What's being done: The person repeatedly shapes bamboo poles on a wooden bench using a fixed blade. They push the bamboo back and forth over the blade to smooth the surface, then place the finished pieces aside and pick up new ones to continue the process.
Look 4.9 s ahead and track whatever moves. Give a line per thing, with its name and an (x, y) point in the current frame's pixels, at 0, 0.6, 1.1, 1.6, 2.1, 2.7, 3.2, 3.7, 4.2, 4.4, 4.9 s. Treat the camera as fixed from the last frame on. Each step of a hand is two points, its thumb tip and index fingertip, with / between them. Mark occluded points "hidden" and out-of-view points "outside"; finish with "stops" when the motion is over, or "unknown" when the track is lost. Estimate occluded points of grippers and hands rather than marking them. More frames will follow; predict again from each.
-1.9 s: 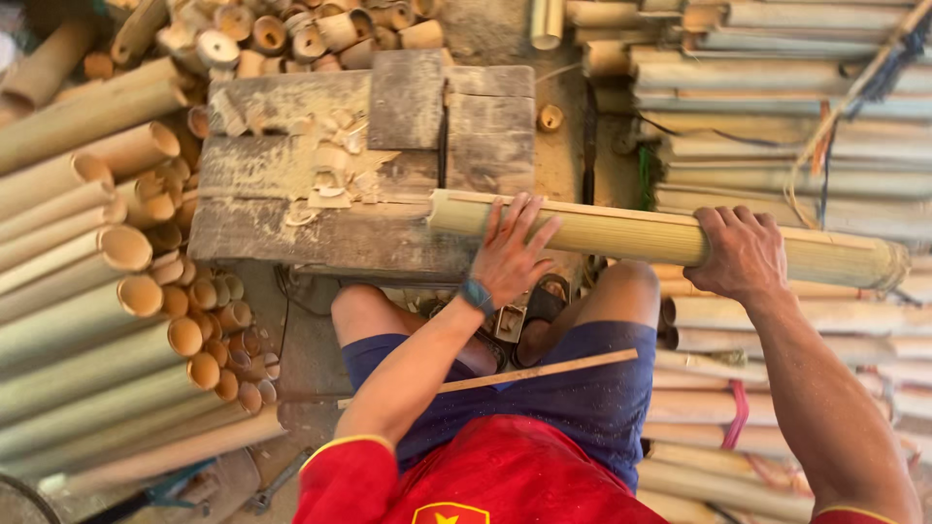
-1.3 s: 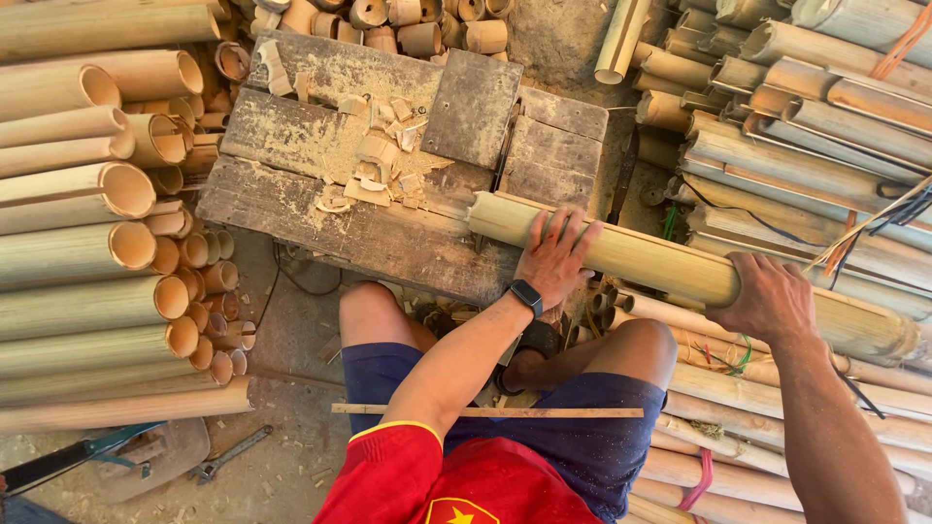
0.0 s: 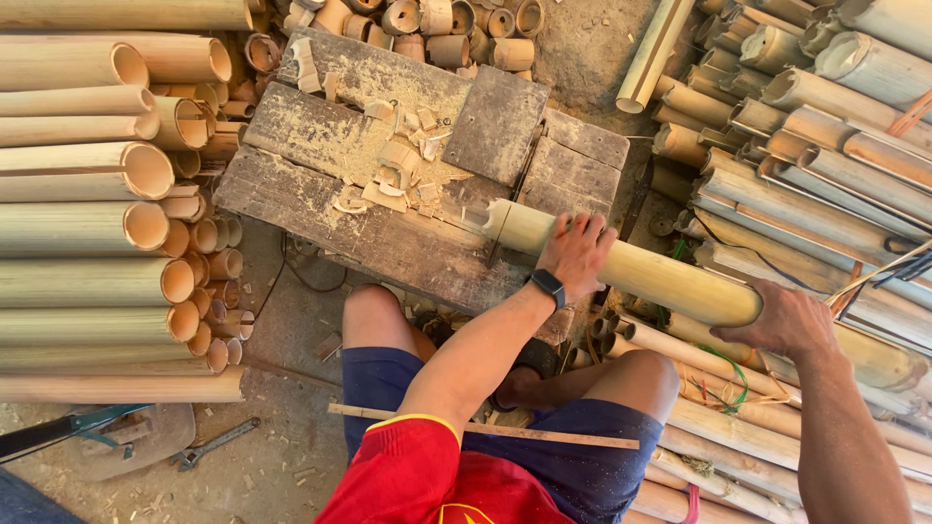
greenish-yellow bamboo pole: (699, 291) (707, 297) (650, 352) (634, 361) (646, 366) (862, 436) (636, 347) (680, 331) (687, 311) (690, 309) (691, 300)
thin bamboo measuring strip: hidden hidden hidden (619, 353) (648, 375) (637, 356) (628, 342) (681, 309) (686, 287) (687, 286) (699, 274)
short bamboo ring offcut: hidden (470, 212) (470, 212) (470, 212) (470, 212) (412, 56) hidden hidden hidden hidden hidden
left hand: (599, 284)/(607, 235) (597, 282)/(598, 222) (502, 284)/(483, 251) (491, 300)/(473, 286) (501, 319)/(482, 309) (428, 118)/(389, 89) (600, 294)/(600, 264) (596, 292)/(581, 303) (598, 304)/(612, 261) (600, 301)/(614, 256) (605, 289)/(599, 236)
right hand: (712, 336)/(745, 298) (709, 343)/(744, 297) (678, 401)/(715, 354) (680, 391)/(690, 363) (667, 379)/(639, 360) (802, 431)/(855, 430) (681, 417)/(670, 357) (695, 374)/(723, 326) (698, 354)/(724, 304) (699, 349)/(726, 300) (710, 335)/(749, 291)

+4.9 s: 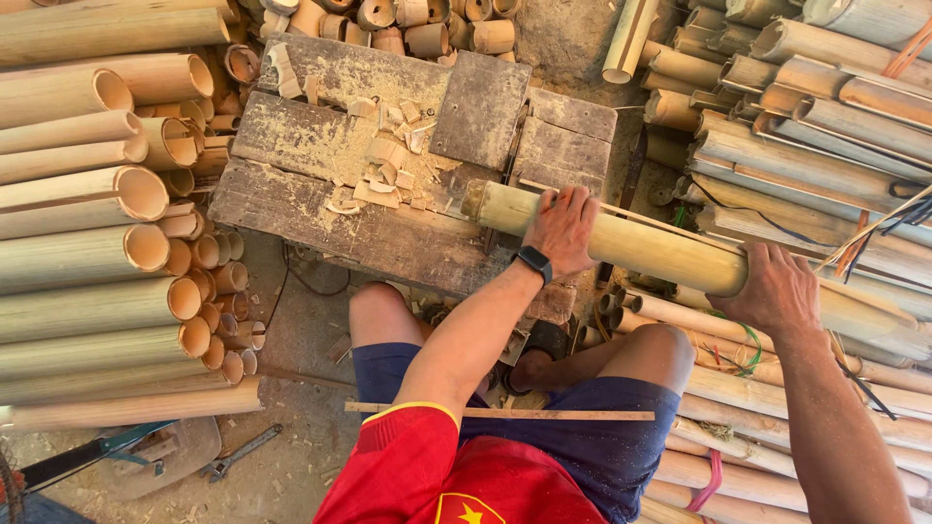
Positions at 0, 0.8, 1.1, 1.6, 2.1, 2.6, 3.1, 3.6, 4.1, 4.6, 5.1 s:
greenish-yellow bamboo pole: (687, 263) (689, 260) (685, 259) (687, 294) (390, 144) (31, 41) (31, 41) hidden hidden hidden hidden
thin bamboo measuring strip: (692, 236) hidden hidden hidden (671, 248) (655, 297) (705, 362) (752, 314) (703, 232) (683, 123) (713, 156)
left hand: (599, 260)/(589, 207) (609, 267)/(610, 219) (594, 262)/(598, 209) (533, 273)/(553, 239) (412, 271)/(387, 247) (345, 71)/(292, 31) (454, 180)/(445, 179) (512, 218)/(511, 217) (581, 294)/(588, 287) (584, 307)/(594, 297) (596, 299)/(601, 292)
right hand: (708, 296)/(744, 249) (713, 302)/(742, 254) (712, 304)/(743, 253) (720, 332)/(748, 270) (715, 320)/(747, 330) (706, 377)/(729, 380) (727, 417)/(738, 430) (714, 395)/(712, 408) (688, 259)/(697, 275) (669, 172)/(696, 178) (693, 234)/(701, 238)

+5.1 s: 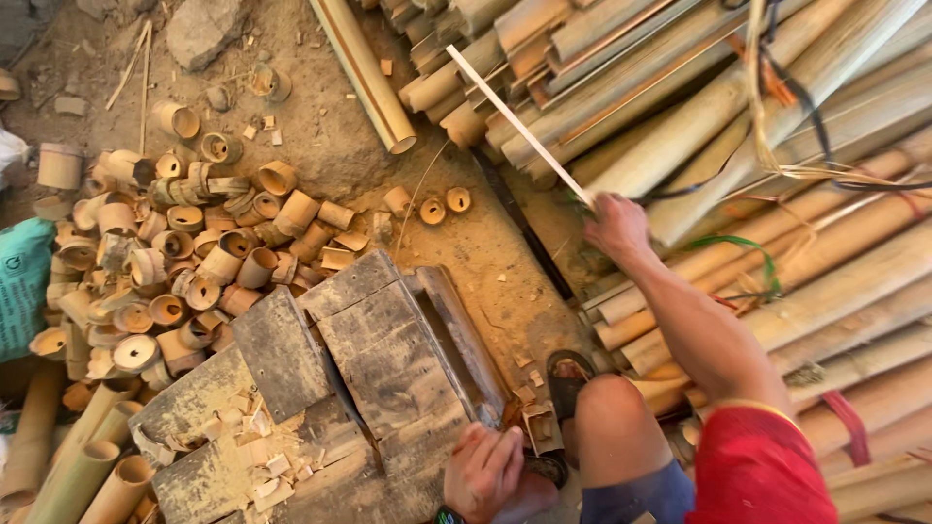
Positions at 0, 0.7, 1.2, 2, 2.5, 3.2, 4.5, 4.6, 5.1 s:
pale cream bamboo pole: (779, 116) (725, 117) (741, 82) (792, 103) (712, 360) outside (565, 359) (562, 353) (558, 316)
thin bamboo measuring strip: (536, 146) (760, 221) (622, 139) (756, 111) (689, 301) (549, 442) (540, 327) (538, 322) (535, 288)
left hand: (518, 437)/(515, 430) (610, 488)/(607, 478) (523, 499)/(519, 494) (562, 510)/(547, 487) (702, 455)/(709, 437) outside/(391, 508) (497, 390)/(467, 375) (499, 388)/(463, 370) (502, 357)/(467, 333)
right hand: (590, 217)/(601, 212) (689, 258)/(722, 269) (605, 167)/(612, 187) (646, 202)/(638, 203) (716, 420)/(716, 446) (607, 460)/(591, 446) (613, 356)/(575, 300) (613, 354)/(573, 292) (603, 335)/(578, 261)

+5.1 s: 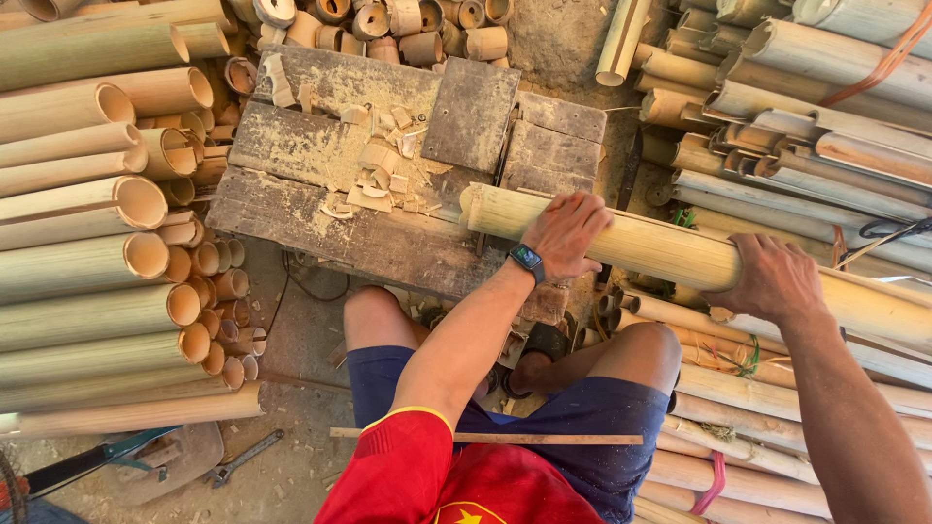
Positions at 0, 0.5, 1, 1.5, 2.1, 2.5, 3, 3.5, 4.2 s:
pale cream bamboo pole: (699, 262) (701, 254) (694, 251) (697, 265) (685, 348) (646, 356) (640, 379) (644, 380) (898, 270)
thin bamboo measuring strip: (692, 233) hidden hidden hidden hidden (631, 315) (632, 360) (640, 371) hidden
left hand: (599, 263)/(604, 220) (591, 255)/(594, 209) (589, 257)/(592, 206) (596, 271)/(595, 208) (449, 212)/(447, 209) (482, 281)/(467, 226) (474, 288)/(452, 270) (462, 287)/(445, 280) (602, 333)/(594, 272)
right hand: (701, 305)/(732, 244) (703, 297)/(734, 234) (699, 294)/(731, 233) (702, 310)/(726, 255) (693, 391)/(718, 337) (658, 390)/(702, 337) (660, 375)/(664, 348) (630, 387)/(589, 371) (789, 361)/(821, 305)

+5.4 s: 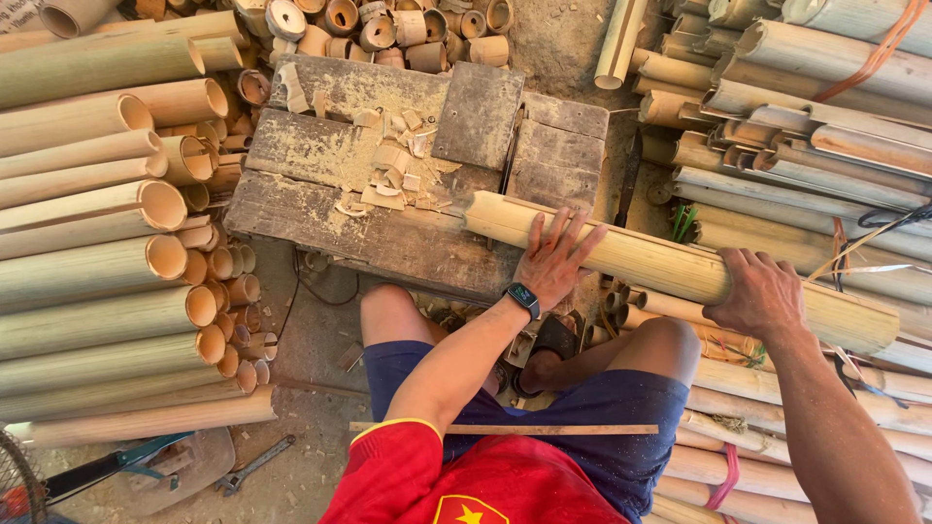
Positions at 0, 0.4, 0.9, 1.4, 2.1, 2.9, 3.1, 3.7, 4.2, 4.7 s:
pale cream bamboo pole: (680, 271) (676, 259) (687, 243) (690, 238) (680, 236) (660, 271) (540, 272) (167, 156) (13, 68) hidden
thin bamboo measuring strip: (677, 249) (675, 236) (692, 217) hidden hidden hidden (570, 234) (616, 246) (646, 278) (687, 350)
left hand: (587, 273)/(602, 227) (585, 260)/(599, 217) (599, 254)/(597, 199) (594, 247)/(594, 197) (605, 250)/(614, 201) (612, 323)/(577, 284) (594, 307)/(590, 291) (251, 159)/(241, 159) (407, 148)/(402, 145) (441, 174)/(430, 186)
right hand: (707, 313)/(723, 255) (705, 303)/(721, 246) (705, 288)/(740, 226) (713, 286)/(742, 228) (712, 285)/(739, 230) (694, 326)/(722, 273) (618, 337)/(651, 284) (626, 353)/(650, 358) (661, 366)/(673, 374) (684, 401)/(698, 409)

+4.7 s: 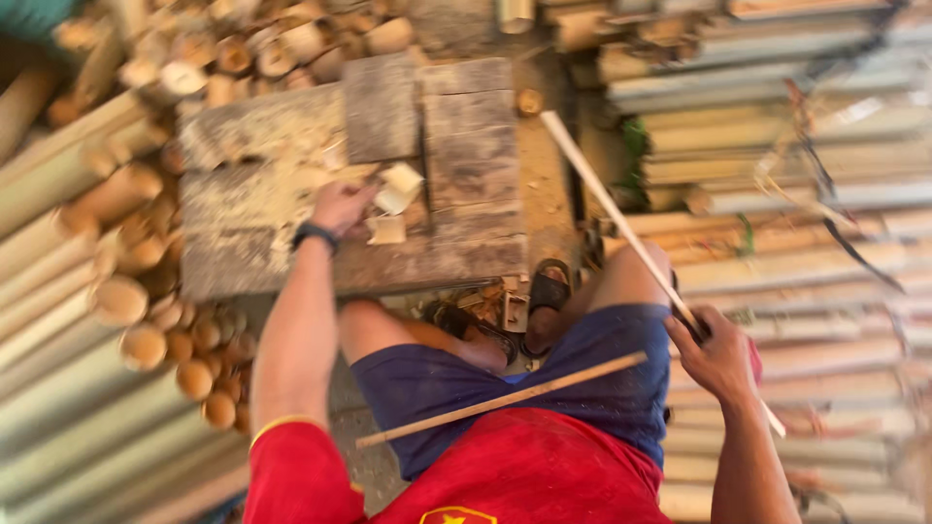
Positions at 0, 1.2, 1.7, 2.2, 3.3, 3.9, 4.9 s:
pale green bamboo pole with a node at one end: hidden hidden hidden (834, 126) (633, 282) (618, 288) (648, 248)
thin bamboo measuring strip: (658, 274) (701, 198) (715, 89) (718, 107) (619, 282) (614, 280) (635, 232)
left hand: (376, 186)/(371, 200) (523, 334)/(524, 327) unknown
right hand: (669, 323)/(685, 326) (665, 214)/(682, 224) (657, 134)/(699, 126) (684, 149)/(700, 149) (697, 305)/(696, 281) (647, 292)/(640, 272) (674, 266)/(686, 225)

